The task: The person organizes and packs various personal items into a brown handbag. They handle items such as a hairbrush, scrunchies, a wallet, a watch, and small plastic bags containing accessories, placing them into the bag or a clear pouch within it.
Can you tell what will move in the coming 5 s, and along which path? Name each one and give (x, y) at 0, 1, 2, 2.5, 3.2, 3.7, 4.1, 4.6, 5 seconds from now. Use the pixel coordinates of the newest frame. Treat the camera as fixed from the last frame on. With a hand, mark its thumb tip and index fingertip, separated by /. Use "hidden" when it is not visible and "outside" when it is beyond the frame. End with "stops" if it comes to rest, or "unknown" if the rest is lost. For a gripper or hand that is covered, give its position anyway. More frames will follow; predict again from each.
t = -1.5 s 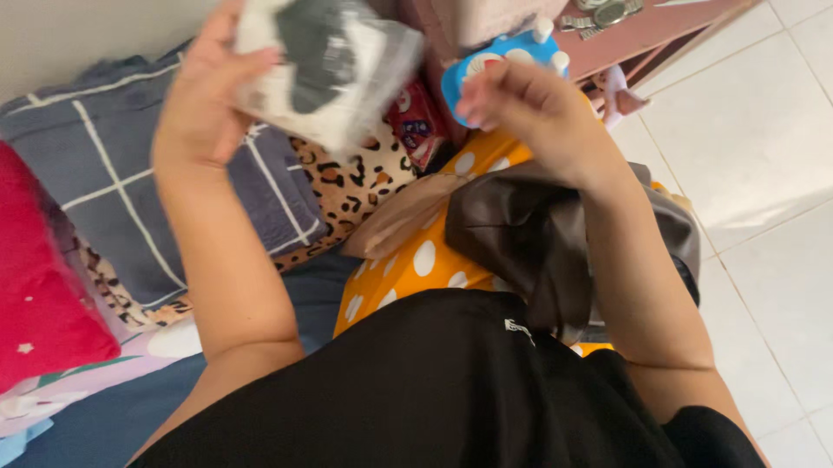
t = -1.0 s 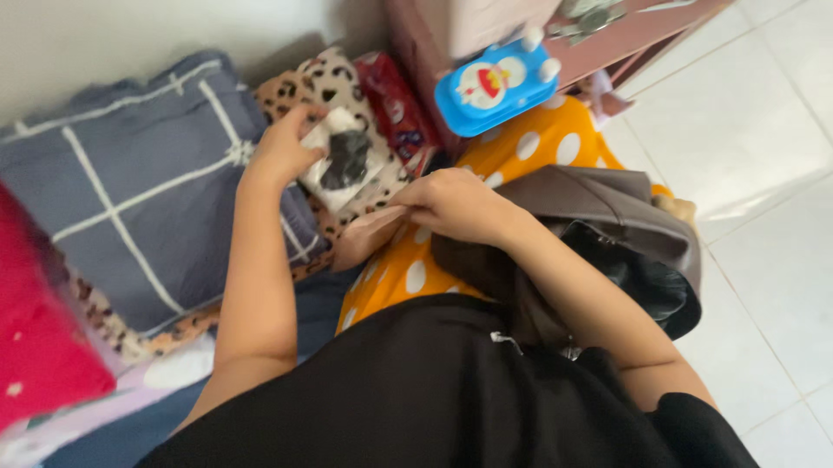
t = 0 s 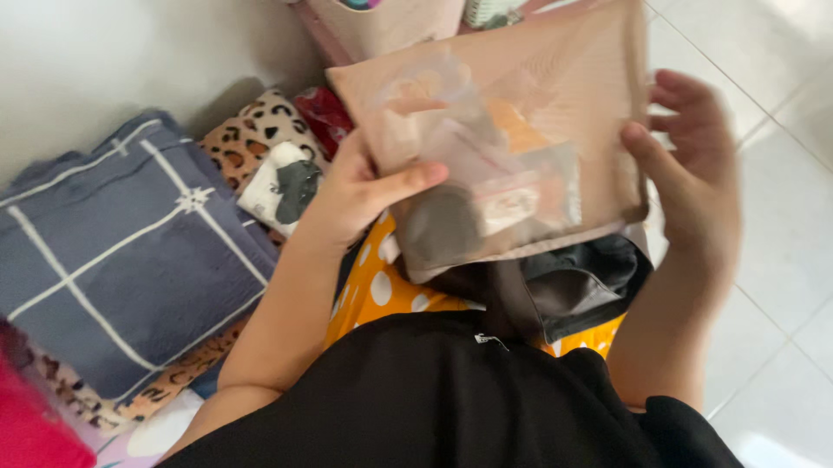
beige mesh zipper pouch: (501, 140) (556, 165) (557, 148) (563, 143) (588, 163) (571, 161) (597, 171) (600, 176) (606, 180)
small round jar with black lid: (442, 224) hidden hidden hidden (561, 134) (524, 134) (545, 182) (545, 197) hidden
left hand: (435, 177)/(438, 117) (507, 202)/(504, 157) (487, 139)/(484, 131) (480, 136)/(491, 129) (481, 163)/(533, 103) (476, 185)/(537, 108) (491, 189)/(559, 120) (502, 190)/(578, 126) (496, 190)/(573, 126)
right hand: (620, 134)/(647, 86) (537, 193)/(540, 178) (618, 187)/(633, 188) (599, 197)/(611, 189) (567, 219)/(609, 139) (533, 166)/(513, 132) (560, 213)/(545, 159) (527, 226)/(559, 203) (503, 190)/(516, 168)

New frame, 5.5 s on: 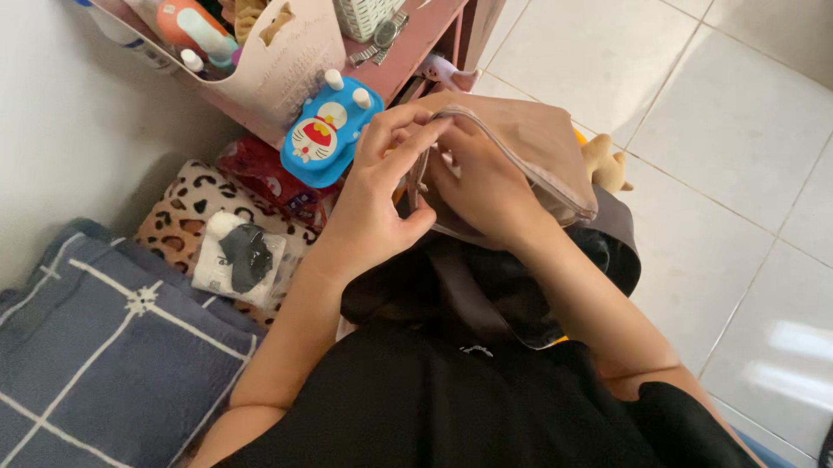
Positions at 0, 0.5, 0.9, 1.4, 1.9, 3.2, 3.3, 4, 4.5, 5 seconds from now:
small clear plastic bag with white and black contents: (241, 259) (241, 259) (241, 259) (241, 259) (245, 247) (435, 223) (434, 228) (425, 221) (366, 196) (401, 186)
beige mesh zipper pouch: (514, 159) (499, 153) (500, 148) (490, 158) (482, 159) (530, 142) (530, 142) (530, 142) (481, 164) (490, 163)
small round jar with black lid: hidden hidden (478, 141) (457, 145) hidden (476, 126) (476, 126) (476, 126) (476, 126) (466, 130)
white cotton pad: hidden (466, 167) (509, 160) (478, 178) (476, 192) (492, 229) (449, 201) hidden hidden hidden
left hand: (425, 200)/(449, 122) (417, 193)/(446, 114) (409, 179)/(427, 116) (417, 207)/(441, 159) (276, 274)/(222, 209) (479, 222)/(468, 140) (470, 220)/(464, 135) (445, 219)/(481, 146) (354, 165)/(374, 161) (449, 208)/(413, 167)
right hand: (430, 161)/(422, 138) (497, 136)/(480, 114) (484, 156)/(485, 150) (489, 182)/(457, 165) (487, 202)/(460, 193) (501, 192)/(508, 176) (477, 198)/(474, 189) (445, 228)/(428, 217) (548, 225)/(531, 194) (547, 125)/(548, 105)

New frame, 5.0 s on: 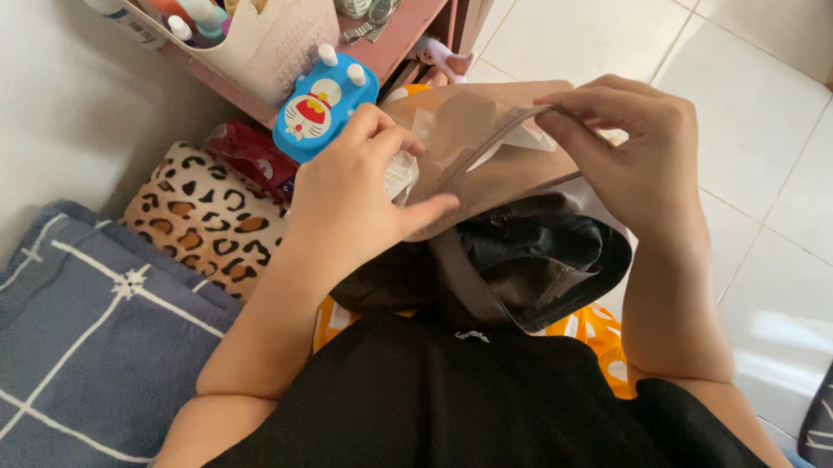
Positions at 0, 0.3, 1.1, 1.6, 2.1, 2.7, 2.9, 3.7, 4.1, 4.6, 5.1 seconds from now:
small clear plastic bag with white and black contents: (400, 174) (385, 164) (339, 153) (368, 157) (396, 139) (420, 132) (418, 142) (407, 164) (414, 179) (425, 205) (414, 217)
beige mesh zipper pouch: (488, 153) (481, 151) (466, 134) (489, 143) (508, 147) (524, 150) (520, 154) (514, 155) (520, 159) (518, 192) (515, 196)
small round jar with black lid: (466, 117) (465, 128) (441, 148) (432, 144) (449, 143) (464, 141) (463, 145) (456, 148) hidden hidden hidden
left hand: (446, 199)/(411, 158) (415, 150)/(400, 147) (372, 136)/(357, 136) (407, 150)/(391, 146) (437, 114)/(420, 114) (457, 110)/(439, 110) (452, 124)/(435, 122) (444, 163)/(433, 157) (448, 179)/(442, 166) (453, 203)/(444, 179) (450, 185)/(439, 176)
right hand: (544, 118)/(546, 98) (536, 130)/(535, 146) (434, 170)/(441, 119) (446, 180)/(443, 146) (483, 177)/(510, 118) (493, 168)/(492, 158) (495, 184)/(498, 163) (498, 203)/(501, 166) (497, 220)/(502, 169) (505, 228)/(522, 165) (507, 238)/(532, 196)

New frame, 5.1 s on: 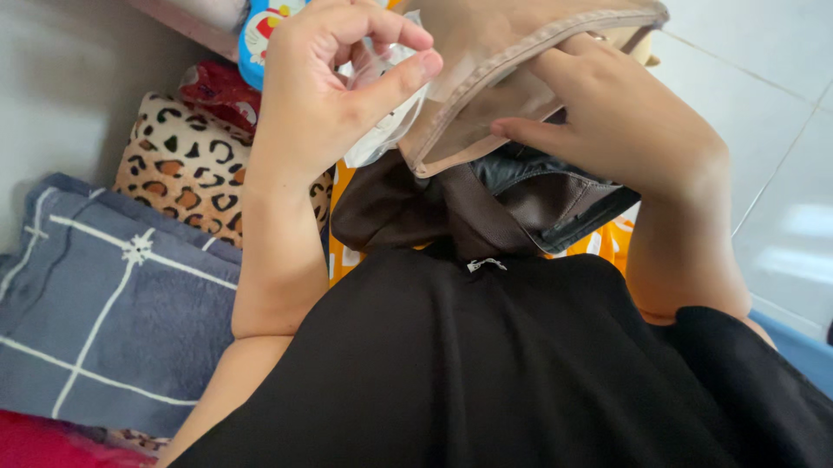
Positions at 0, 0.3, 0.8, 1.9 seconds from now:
small clear plastic bag with white and black contents: (388, 97) (387, 71) (408, 33) outside
beige mesh zipper pouch: (514, 68) (510, 47) (521, 32) (491, 11)
left hand: (431, 65)/(416, 53) (407, 39)/(383, 29) (456, 74)/outside (366, 44)/outside
right hand: (503, 131)/(530, 75) (501, 135)/(516, 78) (505, 142)/(500, 82) (432, 91)/(431, 66)

